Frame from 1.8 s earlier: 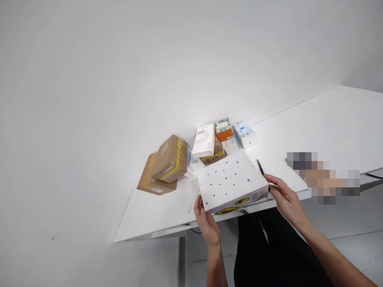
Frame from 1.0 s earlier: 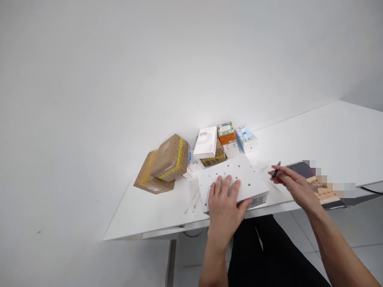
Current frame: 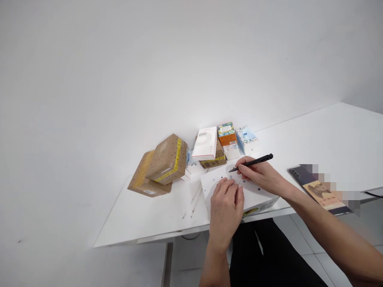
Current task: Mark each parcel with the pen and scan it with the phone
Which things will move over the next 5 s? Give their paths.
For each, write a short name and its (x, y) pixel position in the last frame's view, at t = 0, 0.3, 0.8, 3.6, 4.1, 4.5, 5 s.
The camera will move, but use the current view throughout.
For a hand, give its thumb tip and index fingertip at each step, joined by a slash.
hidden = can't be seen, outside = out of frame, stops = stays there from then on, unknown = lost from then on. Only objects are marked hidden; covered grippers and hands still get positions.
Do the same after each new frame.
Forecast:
black pen: (251, 163) (248, 165) (258, 159) hidden hidden hidden hidden
smartphone in printed case: (319, 190) (319, 190) (319, 190) (254, 225) (255, 226) (270, 214) (299, 178)
left hand: (239, 189)/(242, 186) (239, 189)/(243, 185) (239, 189)/(242, 185) (226, 189)/(233, 188) (216, 193)/(229, 187) unknown
right hand: (238, 165)/(238, 170) (238, 167)/(237, 173) (246, 159)/(242, 161) (254, 197)/(228, 207) (254, 197)/(228, 206) (274, 190)/(242, 190) (292, 183)/(296, 174)

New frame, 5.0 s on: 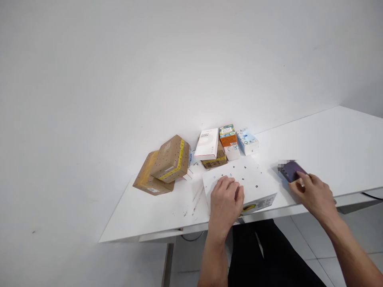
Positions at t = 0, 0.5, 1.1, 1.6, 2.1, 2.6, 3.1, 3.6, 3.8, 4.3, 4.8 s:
white avocado-print box: (241, 187) (234, 188) (271, 180) (283, 148) (291, 126) stops
smartphone in printed case: (296, 177) (302, 188) stops
blue floral tissue pack: (247, 142) (247, 142) (247, 142) (247, 142) (247, 142) (248, 141) (238, 186) (232, 189) (232, 188) (232, 193) (229, 192)
left hand: (239, 187)/(243, 187) (189, 198)/(187, 190) (207, 183)/(218, 174) (235, 197)/(236, 191) (241, 198)/(240, 193) (241, 198)/(239, 194) (214, 198)/(213, 190) (212, 198)/(214, 189) (215, 199)/(214, 190) (216, 204)/(213, 191) (216, 201)/(208, 189)
right hand: (290, 182)/(294, 174) (272, 194)/(269, 164) (288, 224)/(311, 170) unknown

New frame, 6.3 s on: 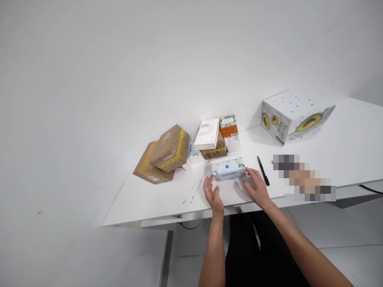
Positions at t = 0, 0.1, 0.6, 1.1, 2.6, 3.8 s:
black pen: (263, 171) (263, 171) (263, 171) (263, 171) (250, 160) (246, 164)
blue floral tissue pack: (228, 168) (227, 166) (230, 170) (232, 174) (231, 176) (229, 176)
left hand: (216, 186)/(207, 177) (218, 185)/(207, 176) (218, 187)/(209, 178) (217, 189)/(213, 181) (229, 188)/(229, 177) (229, 186)/(229, 178)
right hand: (246, 180)/(244, 168) (244, 180)/(243, 168) (246, 181)/(246, 170) (253, 182)/(249, 173) (236, 162)/(237, 162) (234, 167)/(234, 169)

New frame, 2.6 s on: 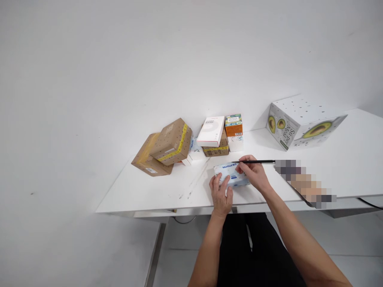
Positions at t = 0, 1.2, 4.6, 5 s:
black pen: (254, 162) (249, 165) (246, 173) (246, 173)
smartphone in printed case: (303, 183) (303, 183) (234, 196) (282, 177)
blue floral tissue pack: (232, 175) (229, 175) (218, 171) (231, 175)
right hand: (239, 163)/(240, 162) (236, 167)/(236, 169) (244, 183)/(226, 183) (279, 181)/(285, 172)

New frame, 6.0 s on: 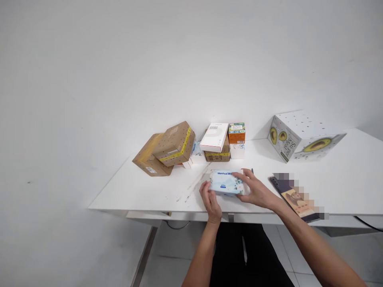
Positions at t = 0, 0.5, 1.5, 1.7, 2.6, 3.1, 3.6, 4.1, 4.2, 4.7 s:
blue floral tissue pack: (227, 183) (273, 146) stops
small orange and green box: (237, 133) (237, 133) (237, 130) (244, 134) (232, 190) (225, 186) (227, 186) (228, 189) (228, 187) (224, 188)
left hand: (211, 191)/(210, 183) (214, 190)/(213, 183) (217, 189)/(218, 185) (217, 189)/(218, 184) (219, 185)/(220, 179) (218, 194)/(214, 181) (219, 193)/(216, 181) (218, 188)/(216, 181) (219, 190)/(217, 181) (220, 196)/(211, 182)
right hand: (241, 194)/(233, 173) (267, 156)/(281, 145) (230, 134)/(238, 130) (248, 137)/(253, 135) (240, 197)/(241, 191) (238, 200)/(236, 190) (239, 193)/(235, 183) (240, 191)/(235, 185) (238, 192)/(235, 183) (246, 188)/(245, 180)

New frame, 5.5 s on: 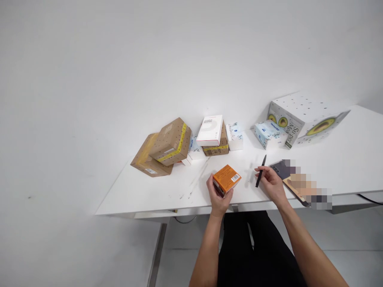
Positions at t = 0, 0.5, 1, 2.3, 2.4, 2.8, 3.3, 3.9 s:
black pen: (261, 171) (264, 171) (259, 177) (247, 167) (247, 167) (254, 168) (248, 177) (247, 175)
smartphone in printed case: (299, 183) (299, 183) (299, 183) (299, 183) (299, 183) (299, 183) (299, 183) (290, 178)
left hand: (232, 190)/(212, 174) (235, 191)/(218, 177) (234, 190)/(217, 172) stops
right hand: (260, 174)/(259, 169) (261, 173)/(258, 169) (252, 175)/(254, 173) (235, 168)/(235, 171) (235, 167)/(235, 170) (244, 165)/(243, 167) (254, 176)/(244, 167) (281, 183)/(289, 173)

